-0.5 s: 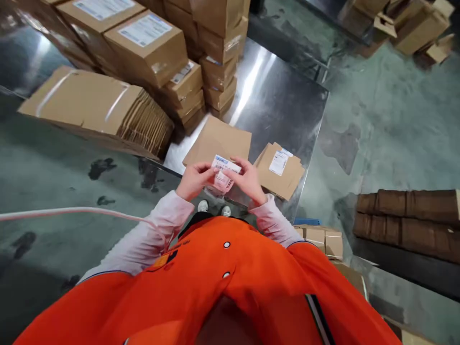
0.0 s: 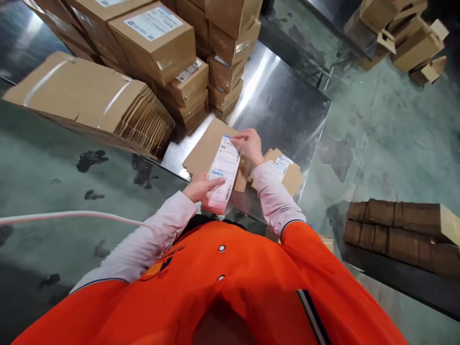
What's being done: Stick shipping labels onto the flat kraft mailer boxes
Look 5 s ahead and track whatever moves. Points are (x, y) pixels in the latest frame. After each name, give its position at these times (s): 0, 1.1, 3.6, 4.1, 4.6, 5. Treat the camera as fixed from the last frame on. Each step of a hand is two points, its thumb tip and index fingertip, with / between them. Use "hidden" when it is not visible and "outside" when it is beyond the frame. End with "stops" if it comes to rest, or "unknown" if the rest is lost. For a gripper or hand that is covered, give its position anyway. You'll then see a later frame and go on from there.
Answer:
strip of white shipping labels: (222, 174) (207, 158) hidden hidden (229, 158) (220, 177)
flat kraft mailer box: (214, 153) (228, 157) hidden (280, 183) hidden hidden
flat kraft mailer box: hidden hidden (224, 147) (252, 162) (277, 176) (277, 176)
left hand: (230, 182)/(226, 177) (212, 148)/(210, 145) unknown
right hand: (231, 141)/(233, 140) (231, 170)/(247, 166) unknown

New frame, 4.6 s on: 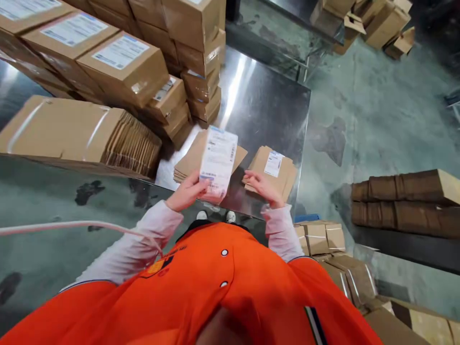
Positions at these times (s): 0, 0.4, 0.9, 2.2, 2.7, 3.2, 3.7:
strip of white shipping labels: (217, 165) (213, 185) (202, 185) (165, 171) (154, 173) (194, 165) (213, 166)
flat kraft mailer box: (205, 158) (205, 158) (205, 158) (205, 158) (205, 158) (216, 157) (268, 168)
left hand: (211, 176)/(210, 164) (214, 179)/(211, 179) (209, 184)/(207, 181) (157, 167)/(167, 169) (151, 165)/(154, 166) (203, 160)/(201, 161) (212, 194)/(213, 188)
right hand: (257, 173)/(254, 172) (212, 185)/(215, 179) (214, 168)/(216, 171) (205, 162)/(203, 150) (204, 154)/(202, 144) (231, 166)/(241, 159) unknown

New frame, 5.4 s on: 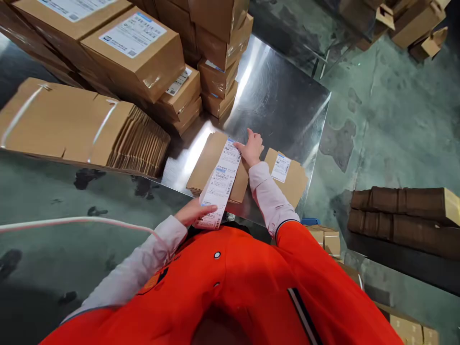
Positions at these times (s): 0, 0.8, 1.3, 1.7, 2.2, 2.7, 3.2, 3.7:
strip of white shipping labels: (218, 189) (212, 159) (234, 188) (223, 204) (222, 187) (220, 186) (211, 156) (220, 164)
flat kraft mailer box: (217, 168) (236, 168) (282, 180) (282, 180) (282, 180) (282, 180) (282, 180) hidden
flat kraft mailer box: hidden hidden (217, 169) (217, 169) (217, 169) (217, 169) (228, 173) (281, 178)
left hand: (218, 210)/(217, 204) (215, 153)/(216, 159) (234, 195)/(227, 188) (229, 193)/(221, 192) (229, 196)/(226, 191) (219, 205)/(218, 202) (210, 155)/(210, 156) (227, 169)/(220, 163)
right hand: (236, 143)/(242, 134) (246, 174)/(254, 168) (237, 194)/(239, 175) (226, 190)/(223, 188) (230, 150)/(233, 151) (234, 142)/(241, 135) (237, 174)/(247, 165) (284, 180)/(289, 176)

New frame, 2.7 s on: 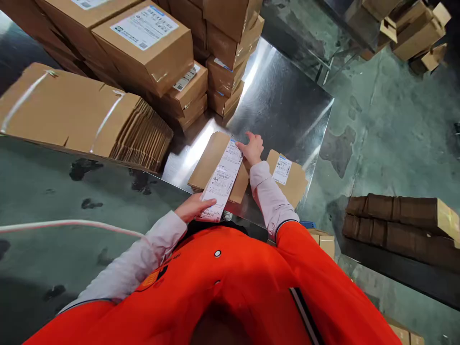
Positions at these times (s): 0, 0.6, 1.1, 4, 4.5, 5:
strip of white shipping labels: (221, 184) (214, 154) (224, 162) (124, 248) (178, 198) (215, 164)
flat kraft mailer box: (218, 168) (230, 172) (282, 180) hidden (280, 179) (280, 179)
flat kraft mailer box: hidden hidden (241, 175) hidden hidden (249, 167)
left hand: (220, 203)/(218, 200) (213, 153)/(213, 153) (230, 167)/(223, 161) (140, 270)/(140, 267) unknown
right hand: (237, 142)/(245, 135) (238, 173)/(248, 166) (285, 182)/(290, 178) unknown

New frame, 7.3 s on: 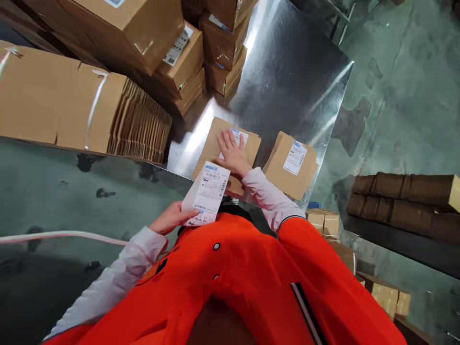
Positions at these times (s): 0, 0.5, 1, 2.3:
strip of white shipping labels: (206, 195) (224, 185) (246, 173) (226, 163)
flat kraft mailer box: (226, 155) (236, 158) (292, 166) (292, 166)
right hand: (216, 144)/(222, 128) (245, 165)/(254, 158) unknown

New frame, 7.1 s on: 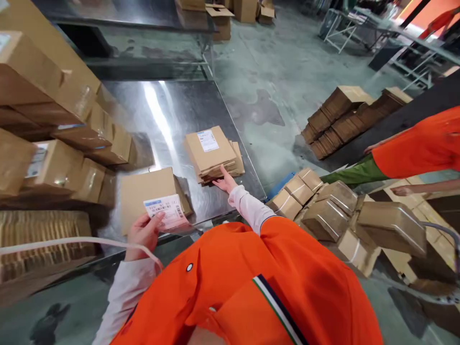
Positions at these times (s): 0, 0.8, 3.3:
strip of white shipping labels: (166, 213) (185, 211) (118, 191)
flat kraft mailer box: (149, 196) (149, 196) (174, 165)
left hand: (168, 213)/(163, 209) (180, 207)/(179, 212) (113, 192)/(123, 191)
right hand: (218, 166)/(217, 171) (183, 205)/(180, 202) (196, 165)/(200, 155)

